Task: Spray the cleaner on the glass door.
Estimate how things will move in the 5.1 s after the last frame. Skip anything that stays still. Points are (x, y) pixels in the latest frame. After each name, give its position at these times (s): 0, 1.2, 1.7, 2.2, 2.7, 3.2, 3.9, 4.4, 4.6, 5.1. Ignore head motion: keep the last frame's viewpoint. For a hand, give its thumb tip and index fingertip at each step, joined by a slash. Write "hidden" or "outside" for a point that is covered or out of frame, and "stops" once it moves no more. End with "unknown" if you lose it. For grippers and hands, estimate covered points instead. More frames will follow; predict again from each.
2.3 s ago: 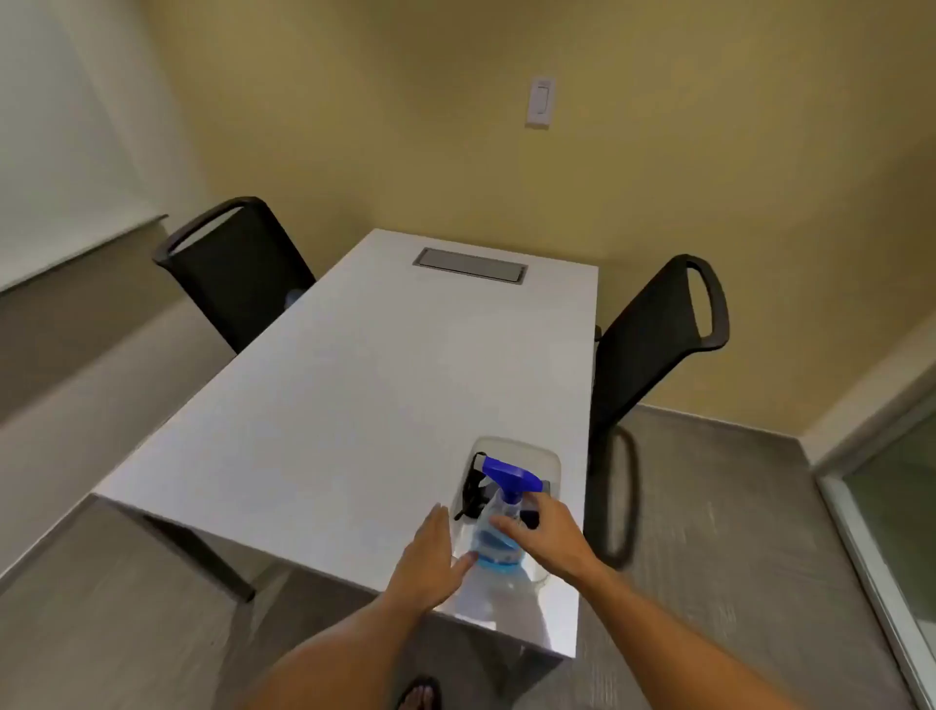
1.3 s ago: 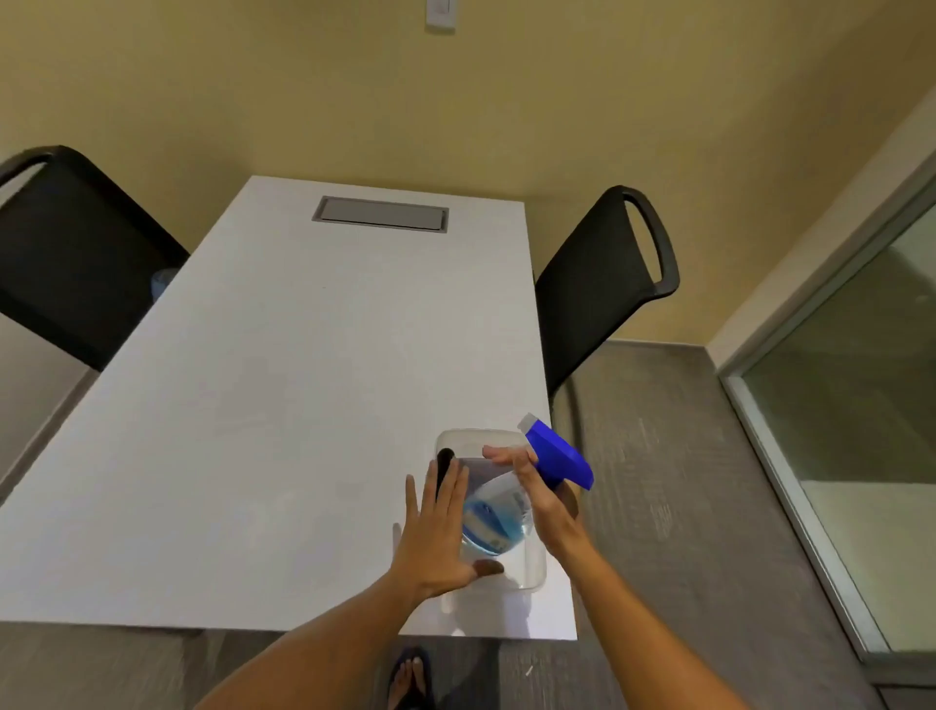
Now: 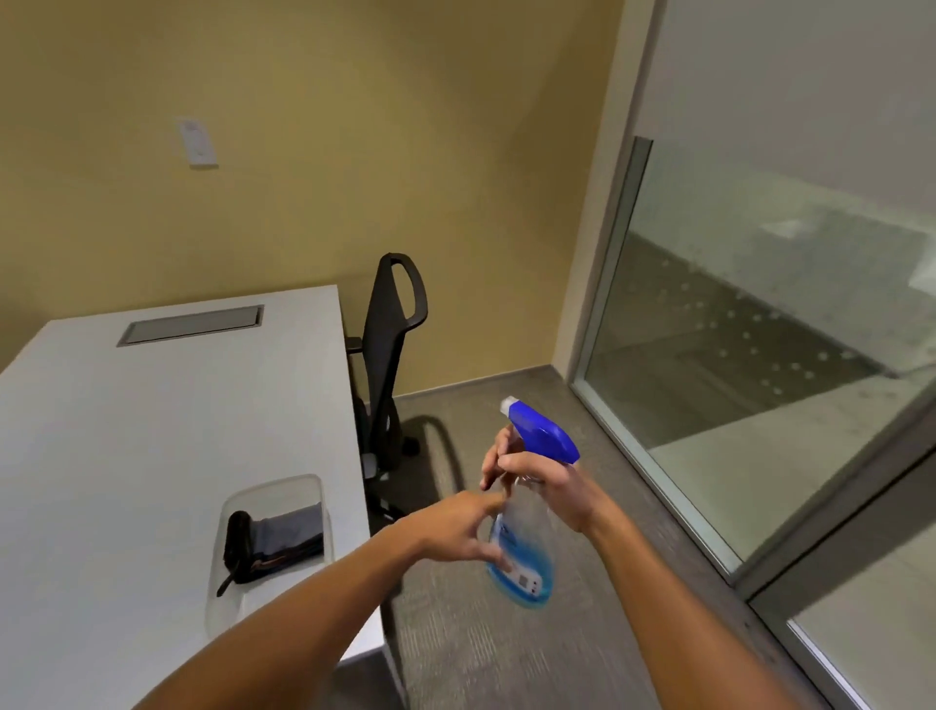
spray bottle of blue cleaner: (525, 520) (781, 386) outside outside outside outside outside outside outside outside
left hand: (510, 557)/(518, 516) (739, 345)/(745, 312) outside outside outside outside outside outside outside outside
right hand: (496, 454)/(498, 455) (806, 330)/(803, 335) outside outside outside outside outside outside outside outside

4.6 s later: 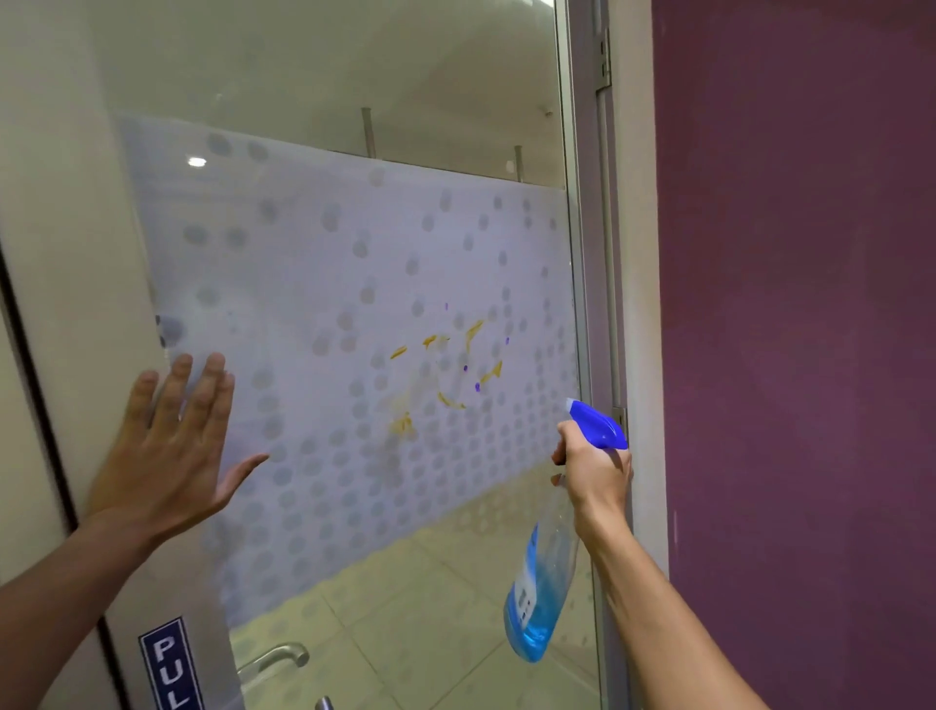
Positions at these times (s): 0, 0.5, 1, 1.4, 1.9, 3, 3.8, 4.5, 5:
spray bottle of blue cleaner: (553, 542) (595, 573) (570, 675) outside outside hidden hidden hidden hidden
left hand: (263, 444)/(217, 363) (269, 469)/(222, 378) (267, 541)/(196, 462) (254, 685)/(160, 584) outside unknown
right hand: (564, 432)/(555, 452) (597, 455)/(589, 465) (546, 514)/(540, 517) (472, 583)/(466, 575) (430, 705)/outside unknown

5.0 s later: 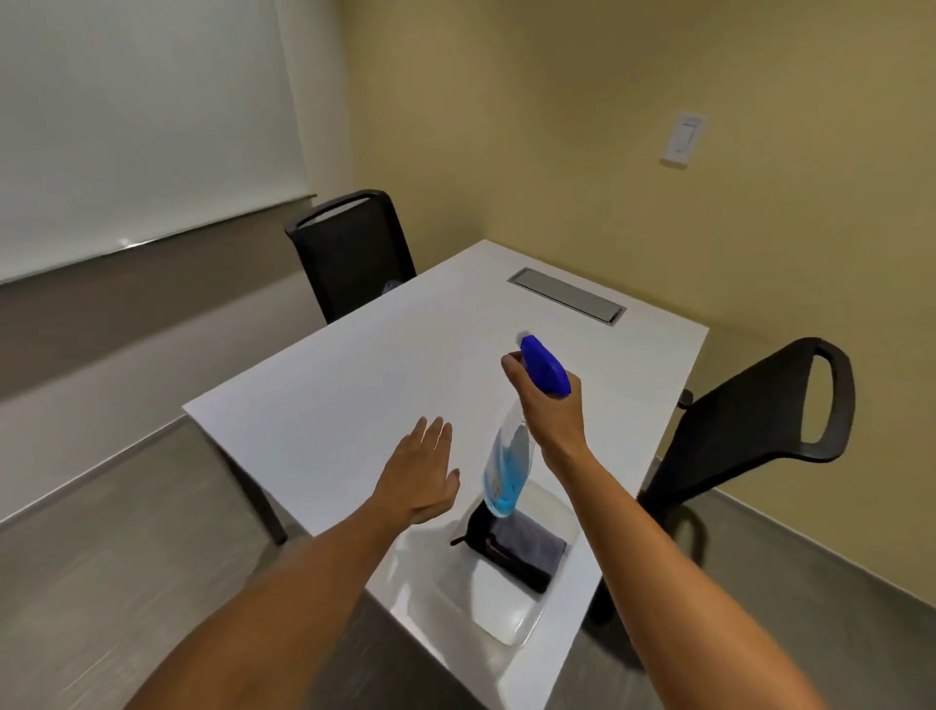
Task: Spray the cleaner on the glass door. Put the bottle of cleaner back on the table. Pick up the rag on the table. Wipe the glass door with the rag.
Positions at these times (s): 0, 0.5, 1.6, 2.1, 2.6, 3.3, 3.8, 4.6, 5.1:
spray bottle of blue cleaner: (515, 436) (463, 437) (464, 450) (464, 450) (464, 450) (464, 450) (464, 450) (464, 450) hidden
gray rag with black trim: (516, 545) (516, 545) (516, 545) (515, 543) (513, 552) (525, 540) (551, 519) (838, 683) outside
left hand: (462, 465)/(447, 420) (424, 481)/(413, 447) (510, 506)/(509, 491) (509, 541)/(517, 507) (514, 531)/(512, 511) (520, 527)/(532, 504) (555, 525)/(555, 504) outside/(870, 690) outside
right hand: (512, 364)/(530, 354) (456, 374)/(471, 373) (511, 471)/(540, 453) (505, 542)/(529, 509) (513, 541)/(536, 523) (533, 530)/(538, 517) (602, 511)/(579, 477) (816, 649)/(921, 651) outside

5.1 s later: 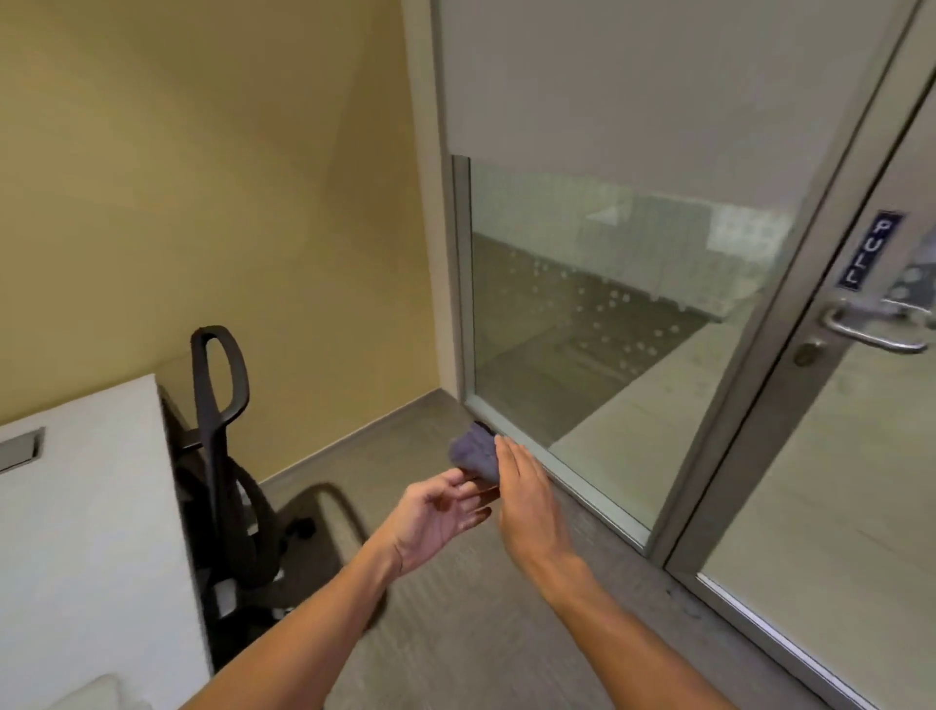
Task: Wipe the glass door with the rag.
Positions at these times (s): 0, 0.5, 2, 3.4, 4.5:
gray rag with black trim: (483, 460) (663, 416) outside outside outside
left hand: (468, 503)/(463, 482) (576, 424)/(602, 415) outside outside outside
right hand: (514, 477)/(503, 427) (688, 435)/(675, 413) outside outside outside

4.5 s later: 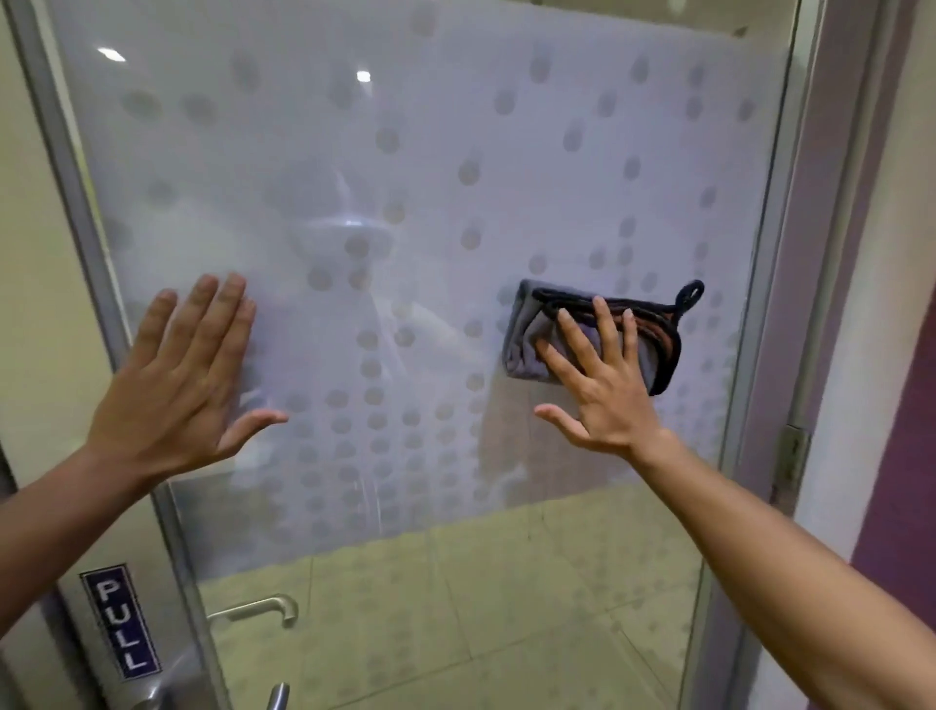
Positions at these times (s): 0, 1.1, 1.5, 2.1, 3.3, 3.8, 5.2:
gray rag with black trim: (592, 337) (546, 554) (548, 557) (465, 548) (543, 372) (704, 346) (376, 438)
left hand: (289, 399)/(241, 289) (293, 402)/(246, 287) (292, 404)/(247, 289) (291, 392)/(246, 287) (277, 379)/(243, 287) stops
right hand: (533, 395)/(539, 326) (512, 531)/(546, 537) (516, 537)/(558, 531) (426, 528)/(468, 521) (514, 379)/(533, 331) (681, 344)/(715, 315) (328, 468)/(342, 400)

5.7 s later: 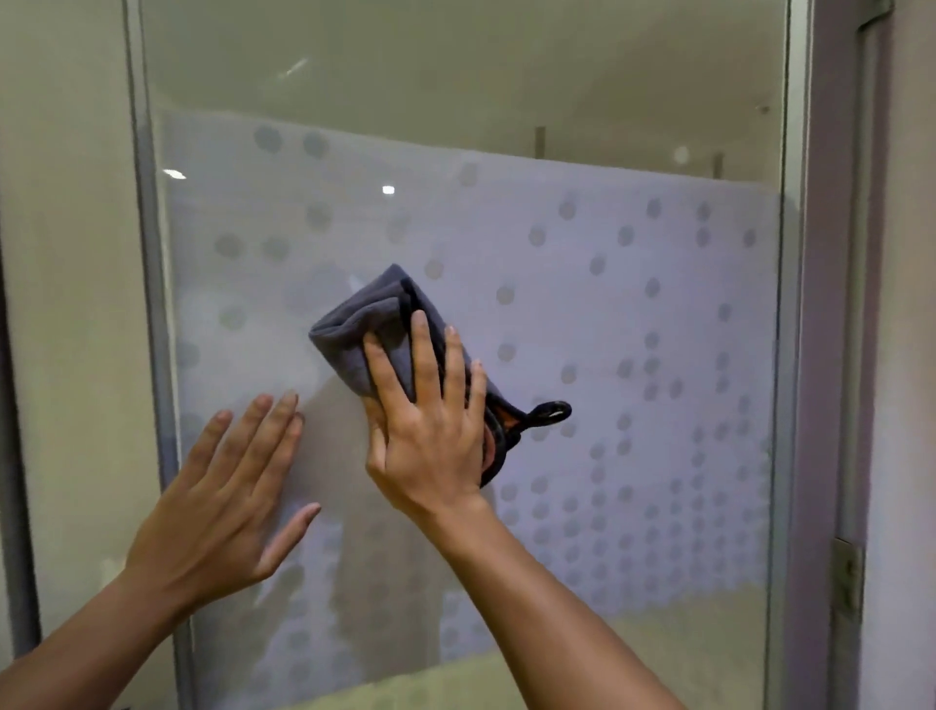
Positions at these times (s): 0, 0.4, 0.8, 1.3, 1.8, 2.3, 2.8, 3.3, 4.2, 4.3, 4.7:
gray rag with black trim: (414, 369) (625, 335) (774, 402) (714, 585) (379, 691) (397, 491) (371, 314) (372, 526) (734, 418) (722, 419) (524, 421)
left hand: (314, 493)/(290, 402) (313, 491)/(290, 401) (299, 498)/(281, 408) (307, 489)/(284, 398) (314, 492)/(294, 404) (279, 501)/(274, 410) (260, 505)/(231, 406) stops
right hand: (375, 394)/(379, 331) (594, 350)/(617, 299) (748, 399)/(776, 362) (672, 579)/(708, 568) outside/(342, 661) (353, 524)/(364, 448) (321, 339)/(327, 272) (347, 563)/(321, 507) (717, 388)/(763, 391) (700, 395)/(751, 396) (519, 463)/(527, 394)

